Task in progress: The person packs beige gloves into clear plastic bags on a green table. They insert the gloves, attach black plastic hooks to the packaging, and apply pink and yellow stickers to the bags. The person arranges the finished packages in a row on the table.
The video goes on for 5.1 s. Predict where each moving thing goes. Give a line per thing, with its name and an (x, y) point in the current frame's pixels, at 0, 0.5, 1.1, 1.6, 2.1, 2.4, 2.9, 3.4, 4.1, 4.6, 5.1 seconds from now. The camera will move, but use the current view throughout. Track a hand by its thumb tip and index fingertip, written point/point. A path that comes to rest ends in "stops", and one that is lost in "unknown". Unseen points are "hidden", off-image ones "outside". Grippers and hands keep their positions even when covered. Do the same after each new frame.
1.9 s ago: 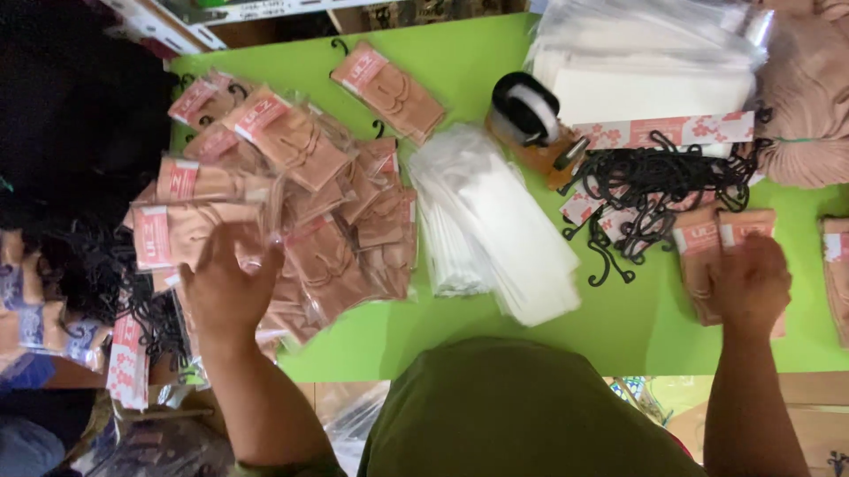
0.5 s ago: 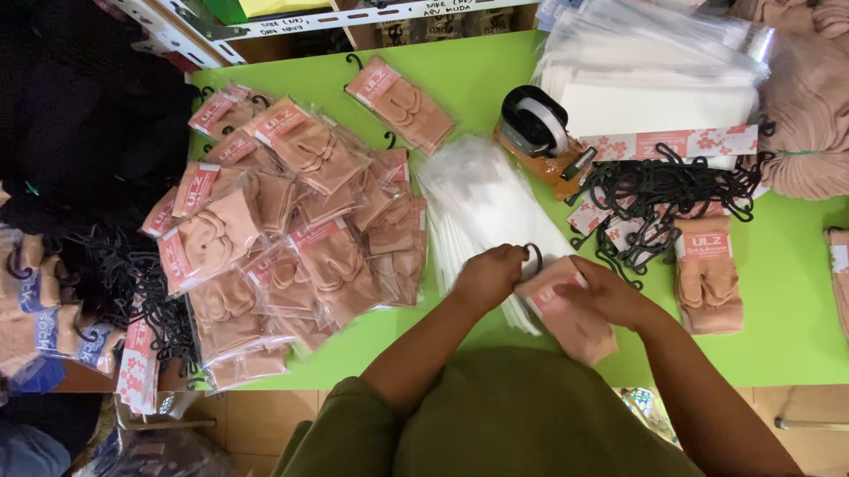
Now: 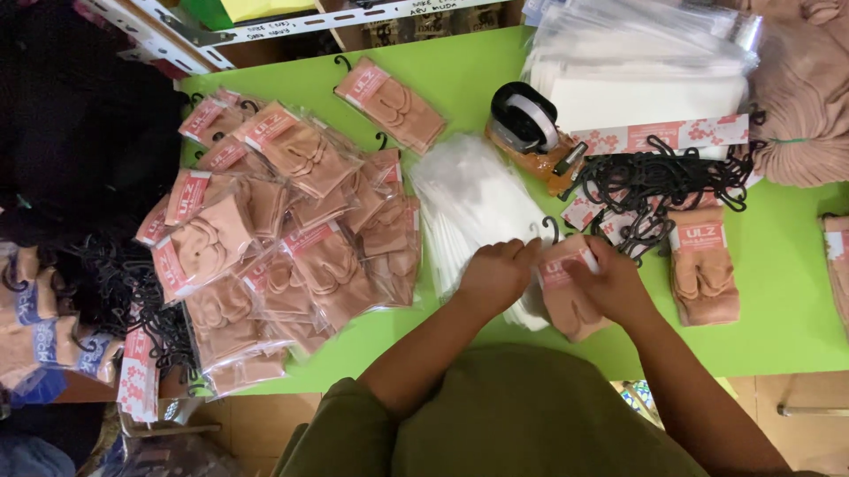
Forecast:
beige socks with pink label and hook: (573, 285) (564, 276) (559, 270) (522, 247) (550, 357) (526, 306) (548, 337) (548, 345) (565, 260) (517, 294) (505, 281)
clear plastic bag: (494, 219) (500, 217) (532, 187) (506, 213) (534, 304) (526, 306) (551, 341) (551, 348) (565, 260) (517, 290) (505, 281)
left hand: (520, 261)/(535, 239) (532, 253)/(544, 236) (548, 264)/(546, 251) (538, 279)/(540, 272) (490, 265)/(554, 315) (480, 282)/(558, 341) (506, 252)/(509, 241) (504, 252)/(507, 249) (539, 287)/(541, 257) (488, 243)/(499, 233) (472, 257)/(471, 232)
right hand: (571, 270)/(574, 248) (573, 261)/(574, 237) (573, 257)/(605, 204) (541, 247)/(551, 215) (538, 294)/(536, 297) (533, 336)/(535, 342) (543, 255)/(516, 239) (529, 269)/(531, 260) (607, 254)/(588, 263) (547, 241)/(533, 241) (566, 153)/(569, 143)

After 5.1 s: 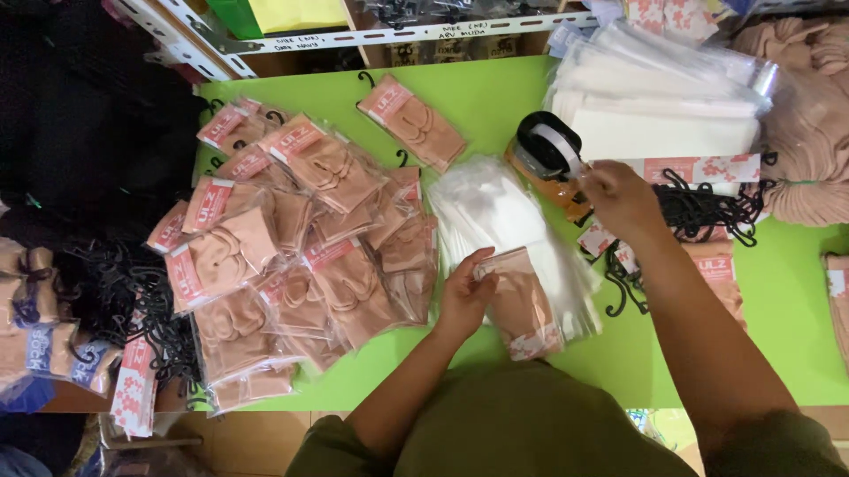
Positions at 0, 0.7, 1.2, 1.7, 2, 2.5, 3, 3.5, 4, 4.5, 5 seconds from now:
beige socks with pink label and hook: (519, 303) (535, 299) (240, 188) (243, 229) stops
beige socks with pink label and hook: (718, 282) (718, 282) (706, 294) (709, 311) (628, 344) (559, 327) (604, 337) (577, 314) (574, 311) (563, 324) (541, 307)
clear plastic bag: (519, 303) (535, 299) (240, 188) (243, 229) stops
clear plastic bag: hidden hidden hidden hidden (511, 249) (502, 241) (512, 248) (525, 233) (553, 227) (530, 265) (520, 274)
left hand: (490, 279)/(490, 254) (511, 277)/(500, 239) (303, 283)/(303, 245) (538, 305)/(538, 285) (523, 295)/(523, 301) (530, 292)/(524, 293) (545, 308)/(553, 284) (550, 269)/(535, 260) (554, 276)/(550, 266) (556, 289)/(547, 277) (537, 291)/(529, 275)
right hand: (587, 182)/(588, 173) (539, 286)/(544, 217) (706, 273)/(740, 258) (717, 290)/(676, 268) (630, 322)/(621, 309) (569, 311)/(552, 293) (603, 316)/(598, 292) (593, 304)/(603, 273) (589, 297)/(607, 263) (570, 311)/(608, 243) (557, 302)/(601, 230)

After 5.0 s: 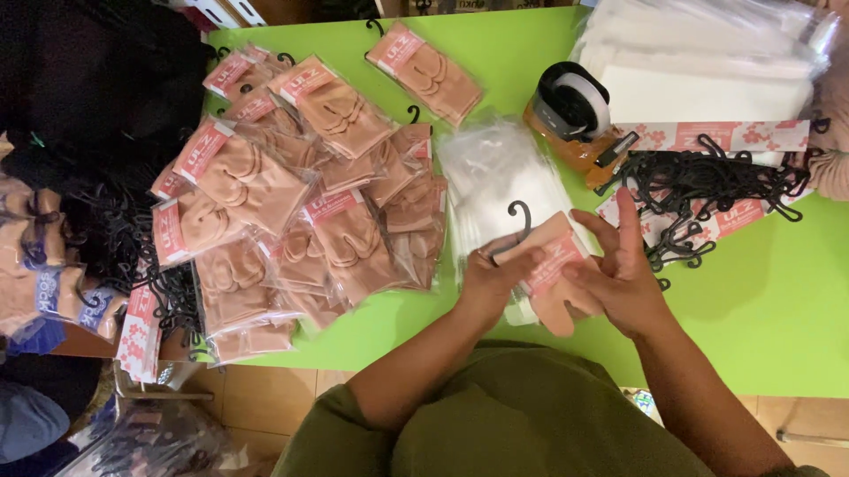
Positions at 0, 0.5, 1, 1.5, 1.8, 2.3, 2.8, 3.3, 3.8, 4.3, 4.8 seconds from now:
beige socks with pink label and hook: (550, 272) (541, 296) (527, 279) (557, 324) (558, 331) (526, 267) (547, 284) (531, 300) (529, 269) (485, 223) (277, 175)
clear plastic bag: (531, 238) (537, 278) (527, 279) (560, 327) (561, 334) (530, 273) (547, 277) (531, 298) (529, 269) (485, 223) (277, 175)
left hand: (547, 256)/(540, 241) (504, 260)/(564, 313) (489, 260)/(564, 317) (517, 244)/(519, 229) (524, 244)/(521, 242) (453, 182)/(451, 179) (514, 222)/(532, 222) (517, 292)/(514, 282) (499, 249)/(508, 230) (490, 243)/(448, 189) (366, 209)/(340, 176)
right hand: (569, 271)/(623, 195) (547, 286)/(540, 280) (535, 317)/(550, 324) (543, 237)/(514, 216) (535, 251)/(542, 251) (609, 319)/(597, 328) (584, 223)/(573, 197) (596, 247)/(584, 247) (622, 185)/(611, 188) (638, 230)/(643, 228) outside

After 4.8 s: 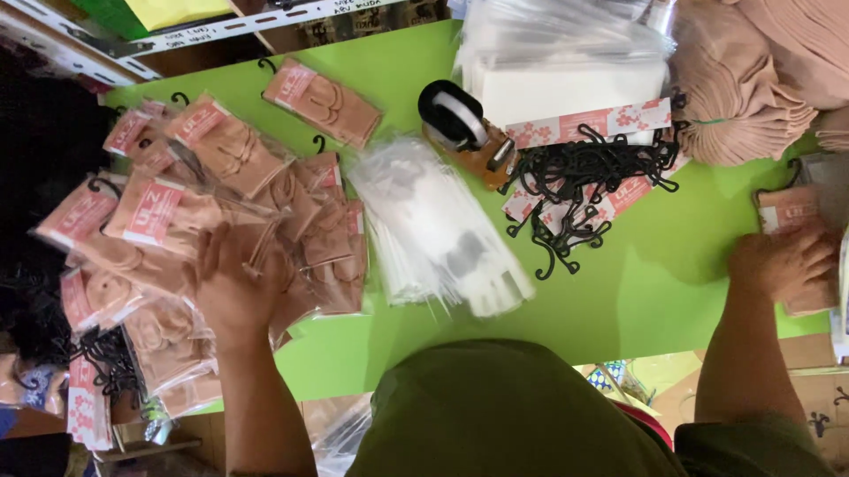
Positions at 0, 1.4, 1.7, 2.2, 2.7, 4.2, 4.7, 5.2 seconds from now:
beige socks with pink label and hook: (186, 228) (213, 200) stops
beige socks with pink label and hook: (799, 245) (510, 304) (492, 295) (521, 298) (516, 279) (458, 348) (422, 307) (487, 336)
clear plastic bag: (186, 228) (213, 200) stops
clear plastic bag: hidden (432, 226) (429, 227) (434, 224) (435, 225) (467, 289) (446, 298) (507, 333)
left hand: (268, 250)/(237, 223) (452, 271)/(446, 274) (457, 277)/(462, 266) (468, 272)/(471, 237) (476, 273)/(485, 243) (449, 274)/(500, 294) (423, 285)/(501, 333) (457, 253)/(460, 244)
right hand: (771, 236)/(818, 234) (518, 293)/(509, 276) (490, 280)/(491, 270) (516, 284)/(514, 268) (522, 261)/(524, 248) (475, 287)/(476, 287) (455, 337)/(463, 341) (476, 248)/(451, 234)

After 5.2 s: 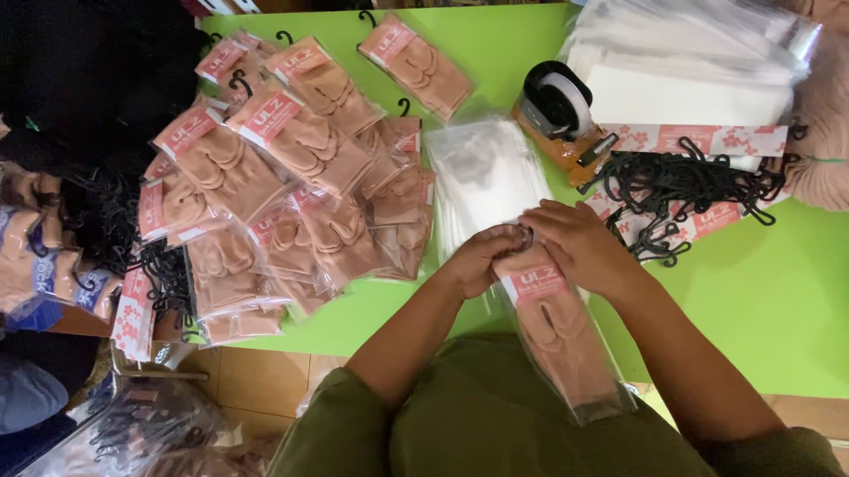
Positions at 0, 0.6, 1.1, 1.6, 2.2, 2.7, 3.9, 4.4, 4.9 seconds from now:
beige socks with pink label and hook: (556, 325) (514, 268) (574, 269) (545, 276) (535, 284) (524, 281) (313, 112) (307, 142) (277, 166)
clear plastic bag: (558, 329) (517, 272) (574, 269) (545, 272) (535, 284) (524, 281) (313, 112) (307, 142) (277, 166)
left hand: (519, 241)/(522, 232) (453, 188)/(457, 189) (554, 305)/(558, 234) (512, 235)/(515, 197) (511, 264)/(512, 256) (493, 259)/(507, 242) (344, 202)/(357, 191) (323, 185)/(294, 156) (299, 207)/(267, 174)
right hand: (545, 238)/(524, 218) (583, 294)/(578, 300) (653, 251)/(632, 255) (591, 212)/(581, 196) (591, 207)/(580, 212) (595, 144)/(605, 127) (531, 194)/(536, 147) (445, 97)/(449, 70) (448, 86)/(443, 48)

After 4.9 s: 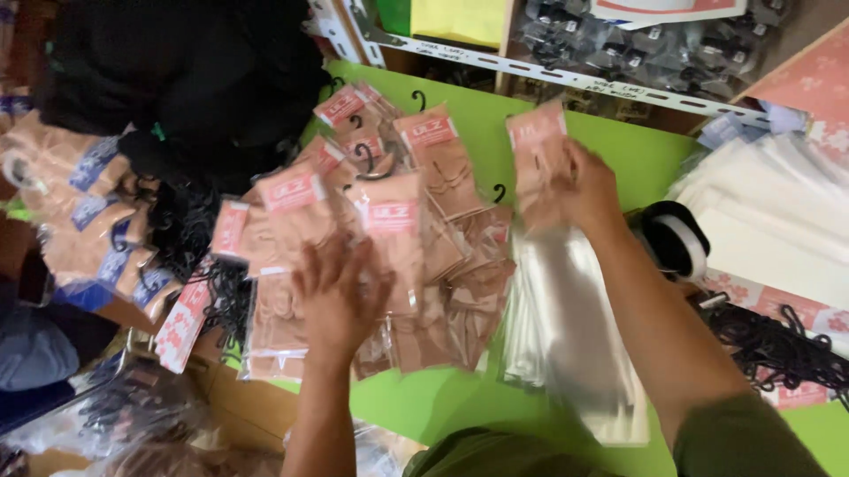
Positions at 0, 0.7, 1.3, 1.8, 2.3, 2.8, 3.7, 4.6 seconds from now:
bagged beige socks with pink label: (543, 166) (564, 279) stops
stack of clear plastic bags: (573, 325) (573, 325) (573, 325) (572, 351) (623, 413) (828, 281) (815, 289) (815, 289)
pink and yellow sticker sheet: (812, 82) (827, 78) (531, 327) (561, 331) (607, 381) (547, 395) (580, 412) (558, 406)
left hand: (387, 281)/(365, 243) (409, 268)/(413, 243) (512, 350)/(512, 347) (544, 331)/(510, 310) (576, 381)/(578, 382) (528, 403)/(530, 387) (559, 412)/(541, 342) (531, 370)/(528, 370)
right hand: (551, 190)/(556, 154) (848, 98)/outside (622, 374)/(635, 341) (610, 359)/(605, 333) (630, 373)/(609, 353) outside (593, 424)/(586, 384) (601, 399)/(602, 378)

